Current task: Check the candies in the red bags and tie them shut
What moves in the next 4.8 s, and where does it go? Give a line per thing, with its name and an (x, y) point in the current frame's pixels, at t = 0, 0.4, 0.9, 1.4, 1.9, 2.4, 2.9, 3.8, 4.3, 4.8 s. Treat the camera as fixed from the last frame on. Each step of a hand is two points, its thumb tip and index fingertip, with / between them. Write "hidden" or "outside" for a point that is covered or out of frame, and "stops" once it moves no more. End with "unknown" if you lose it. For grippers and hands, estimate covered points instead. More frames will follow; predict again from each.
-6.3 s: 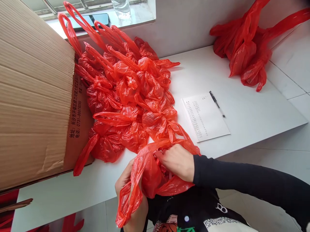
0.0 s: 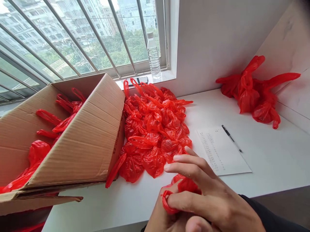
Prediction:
red plastic bag of candies: (184, 187) (181, 195) (175, 185) (181, 192) (181, 187) (180, 186) (170, 177) (182, 166) (185, 171) (138, 157)
right hand: (182, 225)/(171, 203) (185, 185)/(179, 182) (177, 193)/(164, 163) (174, 173)/(176, 178) (196, 160)/(197, 170) (198, 155)/(202, 167) (185, 191)/(183, 188) (195, 174)/(193, 176) (198, 157)/(195, 168) (204, 154)/(195, 153)

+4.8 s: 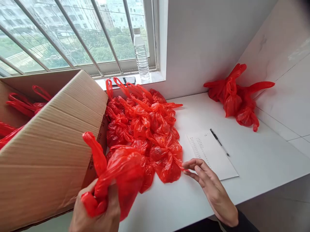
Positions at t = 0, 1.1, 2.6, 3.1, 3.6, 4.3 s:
red plastic bag of candies: (121, 177) (110, 149) (115, 151) stops
red plastic bag of candies: (232, 102) (232, 102) (230, 97) (230, 97) (200, 155) (180, 183)
left hand: (114, 184)/(101, 180) (131, 129)/(128, 123) unknown
right hand: (198, 167)/(188, 166) (188, 169)/(183, 170) (223, 96)/(226, 93) (236, 93)/(238, 90) (227, 151)/(212, 143) (187, 178)/(187, 175)

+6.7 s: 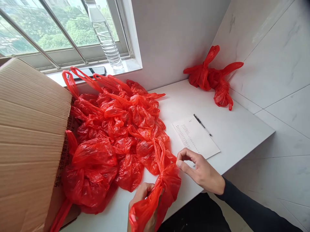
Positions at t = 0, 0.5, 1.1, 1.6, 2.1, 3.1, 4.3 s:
red plastic bag of candies: (166, 184) (165, 187) (159, 191) (157, 194) (160, 194) (158, 200) (165, 197)
left hand: (159, 188)/(157, 199) (158, 192)/(157, 200) (153, 197)/(153, 206) (156, 200)/(155, 204) (152, 201)/(151, 210) (138, 197)/(137, 196) (136, 209)/(128, 199)
right hand: (176, 165)/(178, 167) (173, 172)/(174, 175) (166, 180)/(170, 181) (165, 186)/(167, 185) (173, 176)/(177, 178) (177, 164)/(178, 168) (190, 173)/(193, 187)

